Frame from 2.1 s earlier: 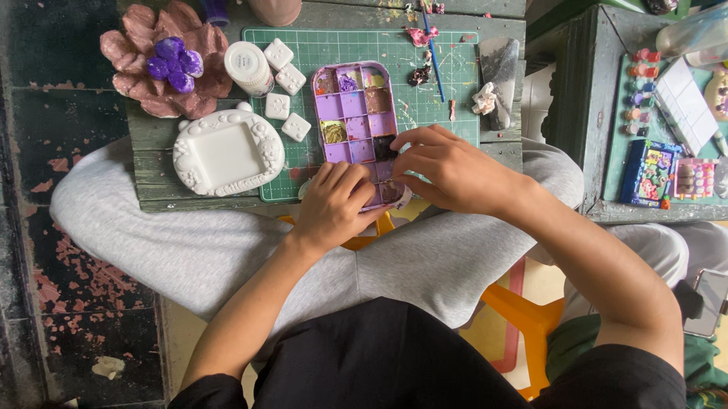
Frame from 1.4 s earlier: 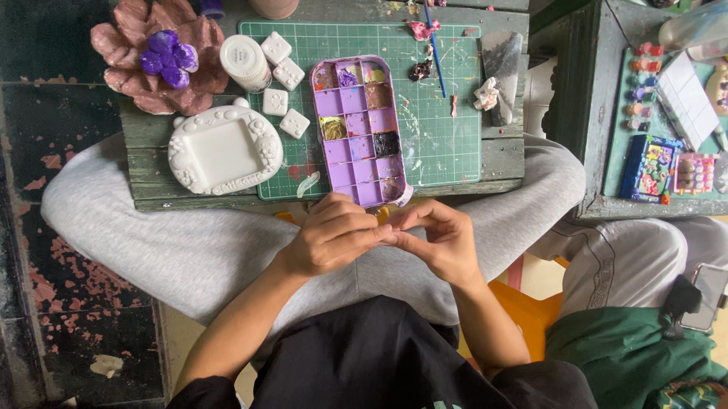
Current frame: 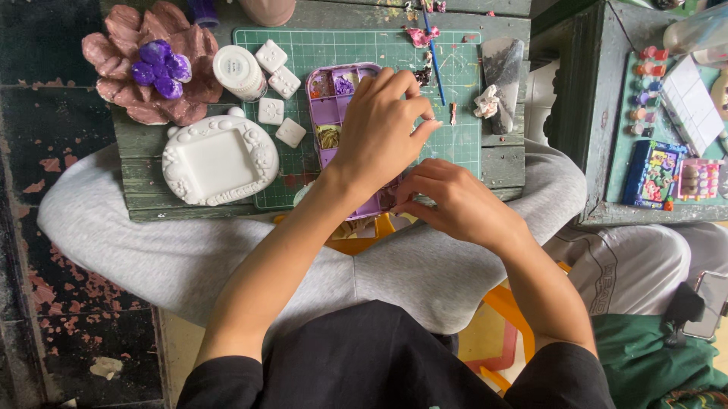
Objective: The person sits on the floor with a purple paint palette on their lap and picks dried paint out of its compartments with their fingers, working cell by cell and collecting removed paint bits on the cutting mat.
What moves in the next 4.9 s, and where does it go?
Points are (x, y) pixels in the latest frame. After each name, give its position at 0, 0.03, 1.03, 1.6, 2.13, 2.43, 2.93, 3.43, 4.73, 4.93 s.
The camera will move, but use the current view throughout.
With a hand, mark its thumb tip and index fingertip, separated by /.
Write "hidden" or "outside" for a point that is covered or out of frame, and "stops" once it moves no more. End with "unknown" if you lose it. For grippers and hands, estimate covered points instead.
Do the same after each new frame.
purple paint palette: (345, 139) (345, 138) (366, 133) (372, 134) stops
left hand: (442, 123)/(430, 116) (444, 121)/(430, 114) (383, 228)/(385, 203) (385, 227)/(379, 216) (381, 222)/(376, 213) (387, 223)/(380, 216) (394, 226)/(385, 214) (391, 226)/(379, 217) (360, 250)/(362, 242) (365, 251)/(365, 240)
right hand: (402, 212)/(402, 200) (403, 213)/(403, 200) (403, 216)/(401, 201) (398, 211)/(431, 209) (402, 206)/(439, 205) (421, 181)/(451, 179) (410, 181)/(425, 174) (402, 183)/(414, 176) (405, 181)/(413, 175) (409, 180)/(412, 167)

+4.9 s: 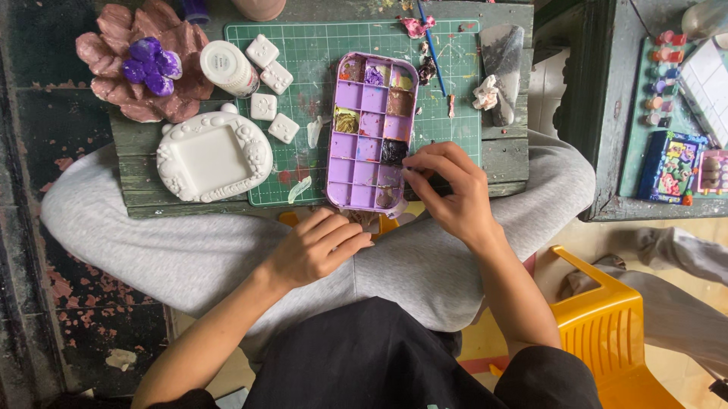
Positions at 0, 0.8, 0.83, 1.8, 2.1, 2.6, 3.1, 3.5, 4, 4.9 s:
left hand: (363, 248)/(363, 237) (374, 195)/(367, 169) (375, 193)/(367, 168) (372, 189)/(363, 178) (372, 188)/(364, 180) (370, 186)/(363, 178) (371, 185)/(363, 178) (371, 186)/(362, 178) stops
right hand: (407, 175)/(409, 161) (395, 179)/(387, 157) (394, 179)/(387, 158) (390, 160)/(390, 150) (394, 174)/(390, 153) (388, 161)/(393, 155) (394, 144)/(401, 137) (391, 154)/(392, 136) (390, 153)/(394, 147) (418, 177)/(413, 158)

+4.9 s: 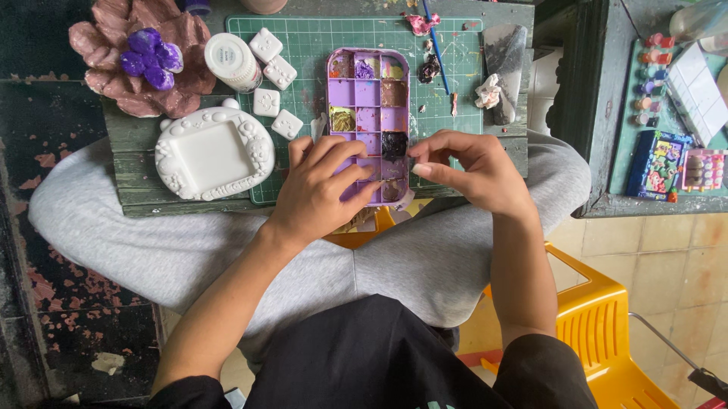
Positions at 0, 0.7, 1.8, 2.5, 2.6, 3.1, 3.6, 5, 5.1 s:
crumpled white tissue: (488, 92) (488, 92) (482, 103) (386, 190) (386, 197) (383, 221) (387, 226) (420, 150) (443, 128)
left hand: (375, 188)/(364, 178) (374, 189)/(366, 177) (375, 191)/(364, 179) (390, 217)/(385, 171) (385, 215)/(385, 181) (385, 226)/(376, 215) (379, 218)/(385, 224) (403, 155)/(397, 138) (433, 132)/(420, 120)
right hand: (421, 175)/(415, 156) (476, 186)/(445, 181) (469, 104)/(469, 91) (394, 188)/(380, 182) (391, 197)/(379, 189) (384, 210)/(386, 203) (388, 205)/(382, 206) (445, 150)/(447, 145) (438, 147)/(447, 128)

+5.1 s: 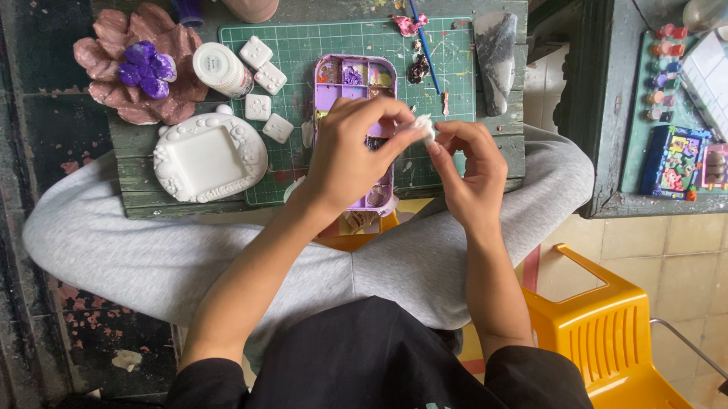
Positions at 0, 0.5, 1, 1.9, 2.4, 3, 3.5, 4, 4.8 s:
purple paint palette: (354, 132) (354, 132) (357, 134) (373, 160) (385, 169) (382, 172) (382, 173) (381, 172) (388, 174)
crumpled white tissue: (423, 127) (437, 106) stops
left hand: (421, 132)/(408, 120) (380, 139)/(375, 128) (367, 138)/(364, 135) (377, 229)/(389, 111) (397, 227)/(376, 121) (398, 224)/(368, 123) (398, 222)/(365, 122) (406, 214)/(364, 119) (424, 210)/(367, 137)
right hand: (431, 147)/(439, 128) (415, 151)/(423, 131) (391, 167)/(396, 145) (414, 149)/(402, 128) (393, 170)/(383, 150) (393, 167)/(385, 150) (390, 166)/(382, 143) (396, 158)/(388, 139) (387, 152)/(391, 148)

